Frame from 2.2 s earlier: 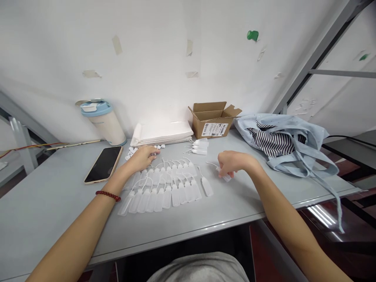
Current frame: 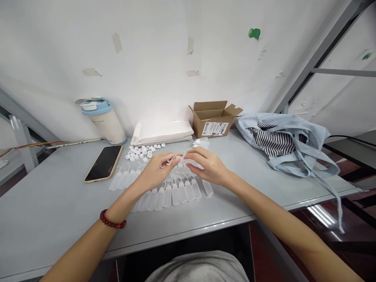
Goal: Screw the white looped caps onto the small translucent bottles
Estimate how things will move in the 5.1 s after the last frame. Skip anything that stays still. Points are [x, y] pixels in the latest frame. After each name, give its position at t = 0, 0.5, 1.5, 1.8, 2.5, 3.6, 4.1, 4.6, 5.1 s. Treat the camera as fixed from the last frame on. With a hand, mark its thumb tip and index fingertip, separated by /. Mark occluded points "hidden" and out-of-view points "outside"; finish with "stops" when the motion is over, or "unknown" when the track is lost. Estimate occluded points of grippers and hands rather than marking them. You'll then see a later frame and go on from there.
left hand: [182, 157]/[185, 160] [182, 158]/[178, 159] [183, 159]/[179, 161] [183, 160]/[180, 161] [184, 159]/[179, 169] [185, 159]/[181, 176] [185, 162]/[180, 171] [183, 163]/[176, 178] [184, 164]/[180, 173]
right hand: [189, 163]/[184, 161] [188, 163]/[183, 160] [191, 163]/[182, 163] [188, 164]/[185, 161] [189, 164]/[187, 168] [188, 163]/[193, 161] [186, 162]/[187, 158] [186, 165]/[185, 163] [187, 159]/[189, 166]

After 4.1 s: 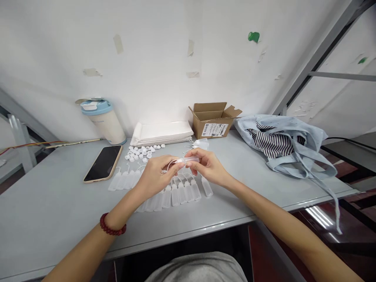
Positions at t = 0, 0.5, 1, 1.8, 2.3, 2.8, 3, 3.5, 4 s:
small translucent bottle: [190, 160] [190, 162] [190, 162] [200, 149] [202, 154] [202, 156] [202, 156] [202, 156] hidden
small translucent bottle: [207, 187] [207, 187] [207, 187] [207, 187] [207, 187] [207, 187] [207, 187] [209, 186] [201, 166]
small white cap: [180, 161] [181, 163] [182, 164] [193, 149] [195, 153] [196, 155] [196, 155] [196, 155] hidden
small white cap: hidden hidden hidden hidden hidden [149, 156] [151, 155] [154, 153] [169, 156]
left hand: [184, 163]/[180, 172] [183, 164]/[176, 179] [183, 164]/[180, 173] [172, 160]/[172, 158] [150, 153]/[152, 154] [149, 156]/[152, 157] [152, 156]/[152, 160] [157, 154]/[153, 156] [173, 155]/[167, 158]
right hand: [186, 163]/[186, 159] [185, 166]/[185, 164] [187, 160]/[189, 166] [196, 149]/[196, 151] [201, 156]/[202, 156] [204, 162]/[206, 164] [206, 175]/[217, 180] [207, 183]/[219, 187] [200, 165]/[207, 169]

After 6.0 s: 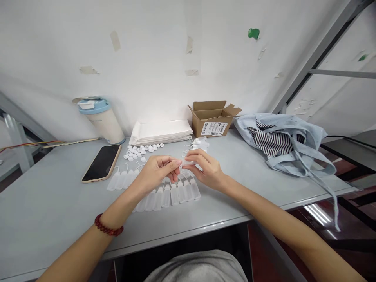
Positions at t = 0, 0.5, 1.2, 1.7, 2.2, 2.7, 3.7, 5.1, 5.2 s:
small translucent bottle: [188, 164] [188, 164] [189, 164] [189, 160] [188, 159] [188, 157] [207, 138] [202, 140] [202, 140]
small white cap: [180, 163] [180, 164] [180, 164] [180, 162] [178, 160] [178, 160] [200, 137] [196, 140] [196, 140]
left hand: [184, 161]/[179, 174] [182, 162]/[181, 168] [184, 168]/[185, 172] [181, 161]/[181, 169] [182, 161]/[179, 171] [182, 160]/[182, 163] [164, 151]/[163, 150] [144, 159]/[142, 162] [144, 158]/[142, 161]
right hand: [186, 165]/[185, 163] [183, 169]/[184, 163] [185, 166]/[184, 164] [184, 165]/[185, 157] [189, 159]/[188, 159] [189, 160]/[187, 155] [205, 137]/[209, 137] [192, 166]/[197, 168] [192, 166]/[199, 169]

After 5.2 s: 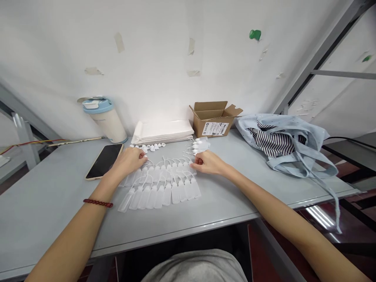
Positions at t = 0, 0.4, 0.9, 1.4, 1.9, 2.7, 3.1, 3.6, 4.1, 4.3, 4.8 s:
small translucent bottle: [193, 168] [194, 168] [192, 155] [186, 160] stops
small white cap: [145, 157] [146, 156] [168, 153] [178, 158] [180, 161] stops
left hand: [146, 157]/[144, 160] [146, 155]/[146, 158] [172, 153]/[170, 156] [181, 158]/[178, 161] [183, 163]/[179, 165] [183, 159]/[178, 173] [182, 160]/[180, 172] [185, 159]/[181, 172] [188, 166]/[182, 172] [186, 167]/[182, 168] [187, 165]/[184, 168]
right hand: [193, 165]/[200, 168] [193, 166]/[200, 168] [189, 157]/[196, 160] [185, 164]/[184, 160] [188, 162]/[183, 161] [189, 162]/[183, 162] [188, 162]/[184, 161] [189, 163]/[184, 160] [188, 162]/[185, 162] [186, 160]/[184, 166] [187, 161]/[184, 162]

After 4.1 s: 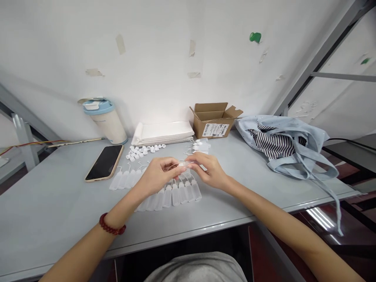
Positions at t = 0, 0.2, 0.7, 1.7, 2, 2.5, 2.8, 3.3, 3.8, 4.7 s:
small translucent bottle: [189, 164] [189, 166] [189, 164] [187, 164] [188, 162] [192, 160] [190, 161] [192, 161] [207, 142] [204, 142]
small white cap: [182, 164] [182, 166] [182, 163] [182, 163] [180, 162] [183, 161] [182, 162] [184, 164] [199, 142] [198, 142]
left hand: [188, 167]/[182, 174] [186, 169]/[183, 170] [187, 167]/[185, 170] [185, 161]/[182, 175] [182, 157]/[180, 172] [185, 163]/[183, 172] [184, 160]/[181, 176] [185, 169]/[178, 175] [153, 149]/[154, 152] [141, 154]/[141, 154]
right hand: [189, 164]/[185, 164] [187, 162]/[185, 168] [188, 162]/[185, 164] [188, 162]/[187, 165] [189, 166]/[186, 159] [191, 159]/[187, 160] [189, 163]/[185, 160] [189, 160]/[189, 165] [204, 141]/[204, 142] [203, 153]/[204, 152]

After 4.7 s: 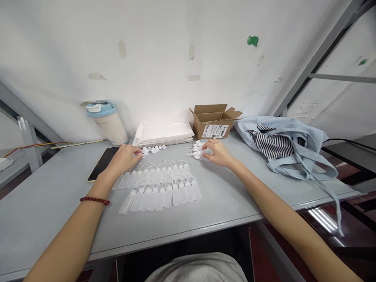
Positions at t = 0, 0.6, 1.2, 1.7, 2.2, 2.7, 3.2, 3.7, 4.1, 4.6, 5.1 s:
small translucent bottle: [197, 190] [196, 191] [197, 178] [187, 166] [185, 166] [186, 166] [186, 165] [188, 164] stops
small white cap: [143, 153] [145, 154] [159, 152] [179, 161] stops
left hand: [142, 155]/[141, 155] [147, 154]/[144, 156] [161, 151]/[157, 155] [183, 161]/[180, 162] [181, 162]/[179, 164] [181, 160]/[176, 171] [181, 162]/[179, 170] [184, 165]/[183, 172] [181, 160]/[179, 169] [183, 164]/[180, 173] [182, 160]/[179, 175]
right hand: [203, 154]/[204, 152] [197, 188]/[209, 185] [198, 179]/[207, 182] [187, 171]/[192, 170] [186, 169]/[187, 166] [185, 169]/[185, 167] [185, 167]/[186, 166] [187, 160]/[196, 172] [186, 164]/[185, 159] [187, 162]/[187, 165] [187, 163]/[184, 159]

